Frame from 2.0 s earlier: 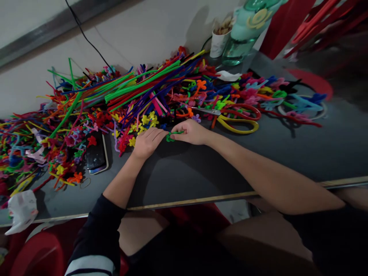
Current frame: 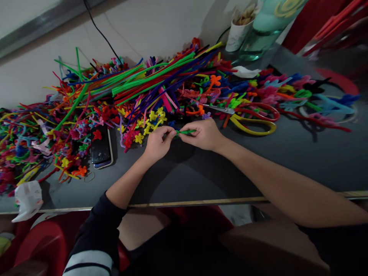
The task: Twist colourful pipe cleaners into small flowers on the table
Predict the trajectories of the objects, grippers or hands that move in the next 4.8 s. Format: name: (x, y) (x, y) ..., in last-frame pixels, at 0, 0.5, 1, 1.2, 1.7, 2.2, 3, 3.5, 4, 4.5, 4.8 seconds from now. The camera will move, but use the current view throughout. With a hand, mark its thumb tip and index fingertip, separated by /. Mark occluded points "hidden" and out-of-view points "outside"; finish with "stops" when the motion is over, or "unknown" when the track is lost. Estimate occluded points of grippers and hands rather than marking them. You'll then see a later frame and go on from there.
left hand: (175, 131)/(174, 136) (179, 133)/(177, 133) (180, 134)/(177, 134) (179, 131)/(178, 133) (175, 132)/(175, 136) (174, 135)/(180, 130) (173, 127)/(171, 130) (180, 133)/(178, 135) (172, 128)/(172, 129) (162, 124)/(168, 117) (169, 137)/(177, 133)
right hand: (179, 135)/(179, 137) (177, 137)/(178, 140) (178, 137)/(180, 139) (178, 135)/(180, 138) (180, 136)/(180, 138) (180, 134)/(180, 136) (188, 119)/(178, 115) (180, 127)/(176, 128) (179, 134)/(169, 130) (176, 131)/(178, 136) (177, 139)/(179, 143)

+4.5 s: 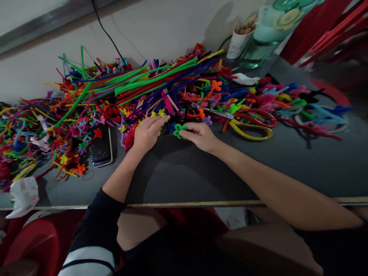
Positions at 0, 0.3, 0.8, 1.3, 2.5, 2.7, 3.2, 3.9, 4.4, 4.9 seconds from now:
small green pipe cleaner flower: (179, 130) (180, 138) (180, 137) (178, 141) (179, 137) (179, 140) (179, 137) (178, 134) (175, 132) (184, 142)
left hand: (163, 125)/(169, 118) (170, 139)/(178, 135) (175, 137)/(173, 139) (171, 138)/(173, 138) (172, 132)/(177, 133) (172, 138)/(176, 136) (173, 139)/(168, 147) (175, 134)/(176, 134) (174, 132)/(174, 131) (185, 140)/(185, 143)
right hand: (176, 133)/(178, 138) (177, 140)/(179, 145) (179, 140)/(185, 145) (176, 142)/(182, 146) (175, 140)/(180, 144) (176, 144)/(182, 146) (178, 141)/(183, 146) (176, 138)/(182, 142) (177, 132)/(179, 139) (181, 140)/(182, 147)

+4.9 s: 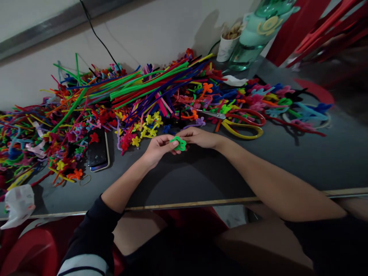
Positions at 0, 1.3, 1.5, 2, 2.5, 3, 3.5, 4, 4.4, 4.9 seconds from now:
small green pipe cleaner flower: (179, 144) (167, 138) (170, 131) stops
left hand: (179, 142)/(180, 144) (152, 125)/(177, 118) (171, 133)/(175, 127) (167, 132)/(168, 135) (167, 131)/(168, 134) (168, 132)/(169, 136) (169, 132)/(170, 136) (169, 131)/(170, 134) stops
right hand: (176, 141)/(178, 149) (173, 136)/(169, 133) (174, 133)/(174, 133) (172, 136)/(171, 138) (173, 136)/(170, 134) (173, 135)/(172, 133) (175, 134)/(174, 138) (173, 133)/(172, 132) stops

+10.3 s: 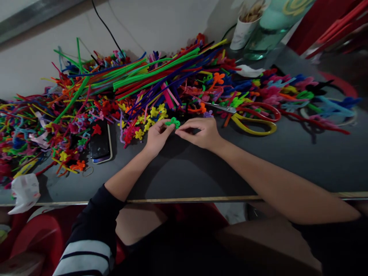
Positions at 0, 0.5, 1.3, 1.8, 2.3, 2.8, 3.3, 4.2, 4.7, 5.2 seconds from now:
left hand: (174, 124)/(172, 122) (177, 126)/(176, 129) (178, 127)/(177, 129) (176, 123)/(175, 123) (177, 125)/(175, 131) (179, 127)/(176, 135) (177, 125)/(177, 130) (173, 126)/(172, 127) (174, 127)/(175, 126) (174, 129)/(176, 127)
right hand: (177, 131)/(177, 132) (179, 125)/(176, 126) (179, 128)/(177, 129) (182, 122)/(180, 124) (180, 125)/(178, 123) (177, 129)/(177, 130) (179, 125)/(179, 127) (176, 129)/(182, 132) (175, 130)/(177, 132) (177, 131)/(178, 131)

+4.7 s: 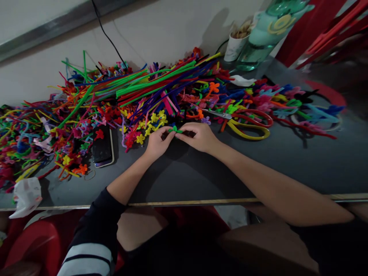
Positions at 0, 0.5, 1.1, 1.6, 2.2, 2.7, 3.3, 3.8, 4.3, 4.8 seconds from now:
small green pipe cleaner flower: (175, 130) (176, 132) (175, 133) (181, 138) (181, 140) (174, 134) (175, 133) (176, 136) (172, 129) (174, 129)
left hand: (174, 132)/(175, 131) (174, 134)/(176, 132) (175, 135)/(176, 135) (182, 139)/(182, 140) (182, 141)/(183, 143) (175, 135)/(176, 135) (177, 134)/(176, 134) (178, 136)/(176, 138) (173, 129)/(171, 130) (174, 131)/(175, 124)
right hand: (175, 135)/(177, 137) (177, 136)/(178, 136) (179, 135)/(179, 138) (183, 140)/(183, 143) (182, 146)/(183, 145) (176, 140)/(180, 138) (177, 138)/(178, 136) (177, 140)/(179, 137) (174, 134)/(175, 132) (177, 134)/(175, 131)

